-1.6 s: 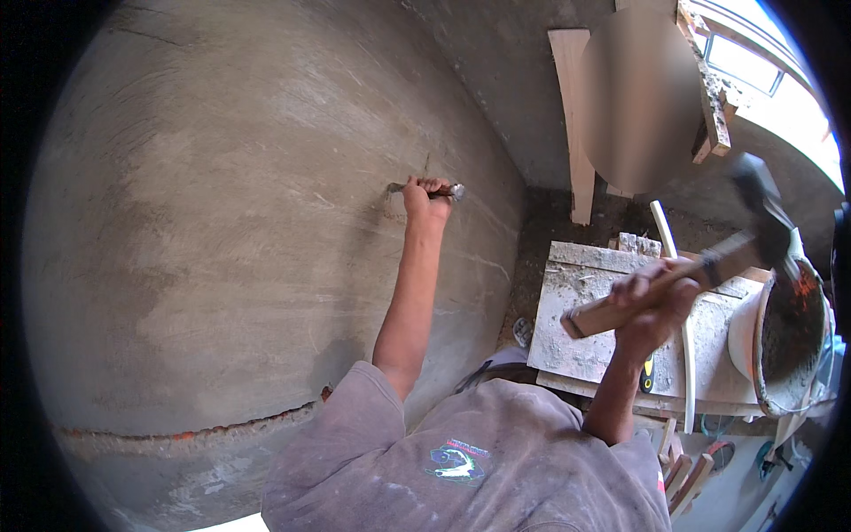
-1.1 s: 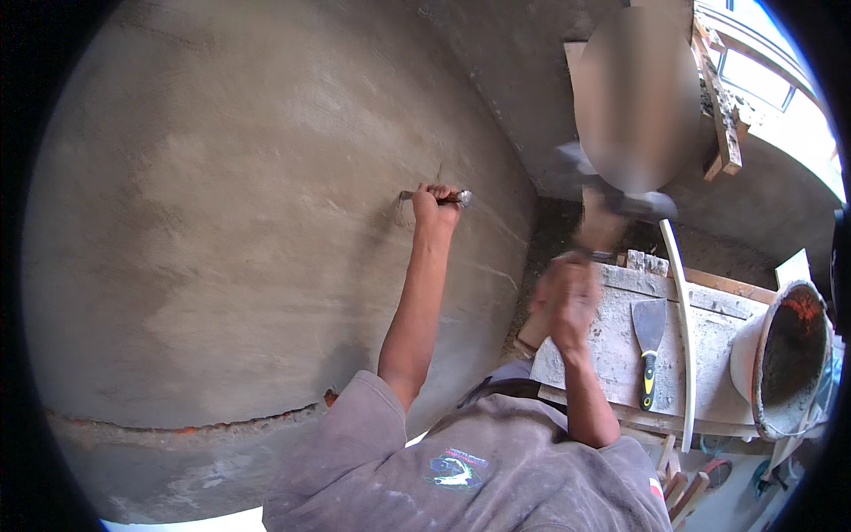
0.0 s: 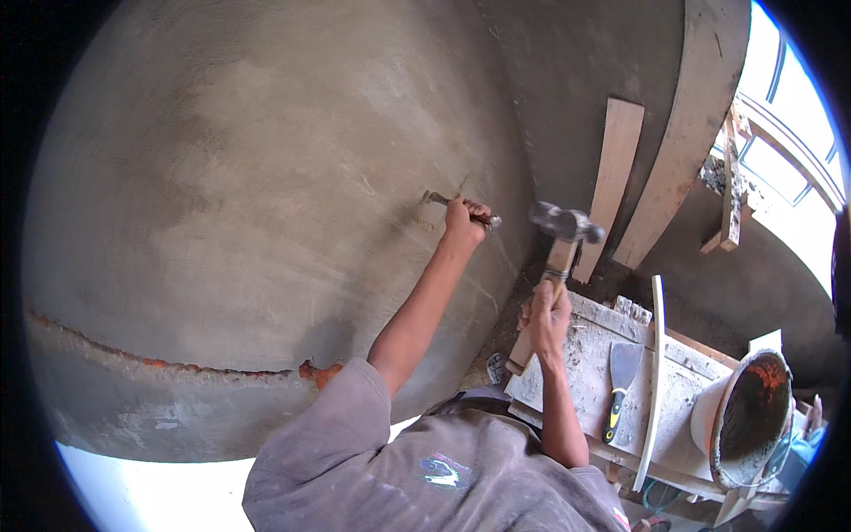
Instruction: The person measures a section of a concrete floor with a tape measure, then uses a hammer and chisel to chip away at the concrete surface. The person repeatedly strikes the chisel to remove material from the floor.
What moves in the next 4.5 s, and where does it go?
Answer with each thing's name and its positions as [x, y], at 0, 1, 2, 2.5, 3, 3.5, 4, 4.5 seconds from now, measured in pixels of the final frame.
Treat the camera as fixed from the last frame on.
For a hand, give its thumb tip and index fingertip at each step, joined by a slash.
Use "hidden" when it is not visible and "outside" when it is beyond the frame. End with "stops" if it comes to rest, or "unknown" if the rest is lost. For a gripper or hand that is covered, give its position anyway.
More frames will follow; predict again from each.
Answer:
wooden-handled ball-peen hammer: [556, 271] [543, 274] [586, 279] [666, 333] [698, 325] [563, 266] [657, 298] [575, 259]
steel chisel: [463, 209] [460, 202] [469, 199] [465, 195] [463, 195] [472, 205] [469, 187] [466, 187]
left hand: [459, 194]/[462, 205] [455, 185]/[454, 197] [465, 186]/[466, 194] [462, 182]/[461, 188] [460, 182]/[459, 189] [467, 188]/[469, 197] [466, 175]/[468, 182] [468, 176]/[465, 183]
right hand: [546, 284]/[538, 293] [531, 284]/[528, 281] [576, 287]/[564, 294] [641, 313]/[616, 284] [680, 338]/[660, 290] [558, 276]/[544, 284] [660, 313]/[631, 295] [571, 271]/[555, 277]

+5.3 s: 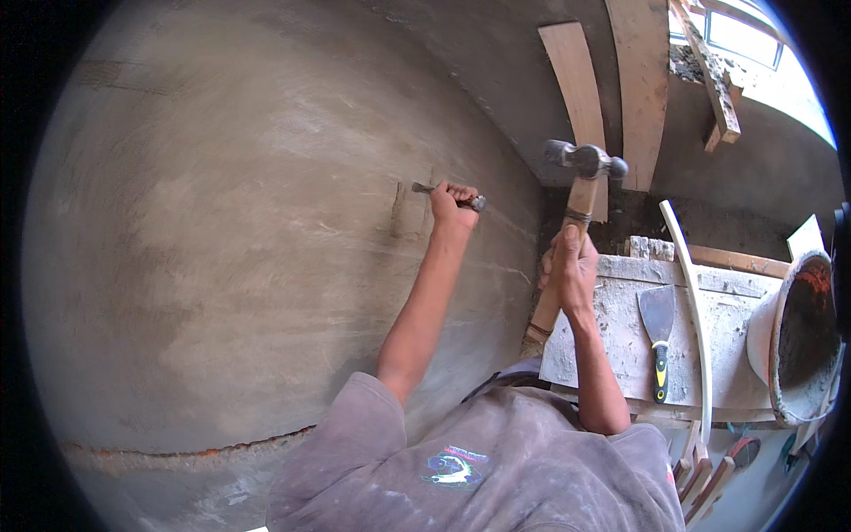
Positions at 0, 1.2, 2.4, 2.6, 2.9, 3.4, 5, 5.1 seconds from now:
wooden-handled ball-peen hammer: [577, 219] [529, 220] [609, 213] [622, 205] [664, 230] [701, 203] [544, 208] [502, 211]
steel chisel: [448, 196] [435, 181] [441, 182] [437, 179] [436, 173] stops
left hand: [443, 181]/[444, 191] [431, 169]/[431, 176] [429, 169]/[440, 177] [424, 168]/[435, 174] [424, 162]/[433, 168] [427, 159]/[430, 165] stops
right hand: [570, 228]/[558, 247] [525, 236]/[519, 244] [605, 222]/[589, 237] [625, 216]/[604, 226] [631, 231]/[601, 206] [705, 245]/[659, 191] [511, 220]/[519, 214] [493, 222]/[493, 230]

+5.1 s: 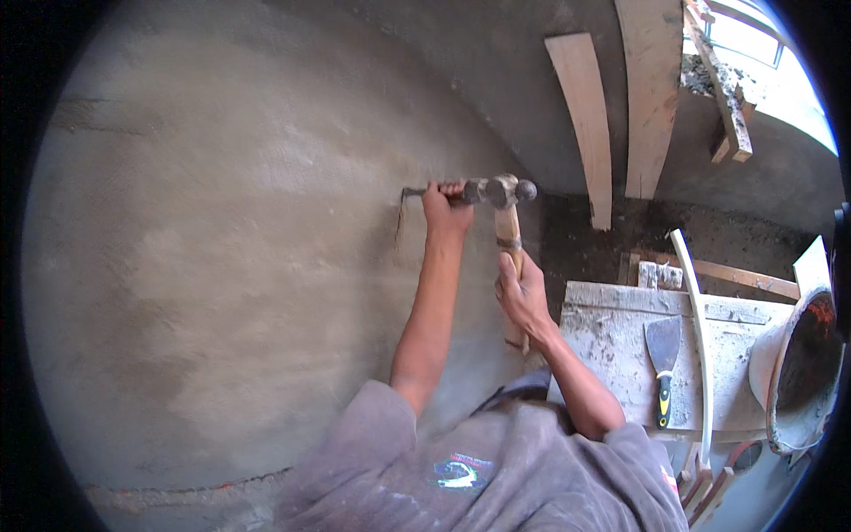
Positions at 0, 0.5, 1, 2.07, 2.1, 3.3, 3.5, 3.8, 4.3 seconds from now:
wooden-handled ball-peen hammer: [509, 245] [659, 281] [558, 241] [554, 231] [580, 226] [670, 229] [724, 246] [553, 252] [710, 279]
right hand: [501, 258]/[500, 264] [657, 275]/[633, 217] [551, 251]/[543, 267] [547, 251]/[542, 250] [565, 245]/[560, 241] [667, 238]/[636, 240] [740, 271]/[693, 236] [530, 251]/[532, 256] [710, 313]/[667, 251]

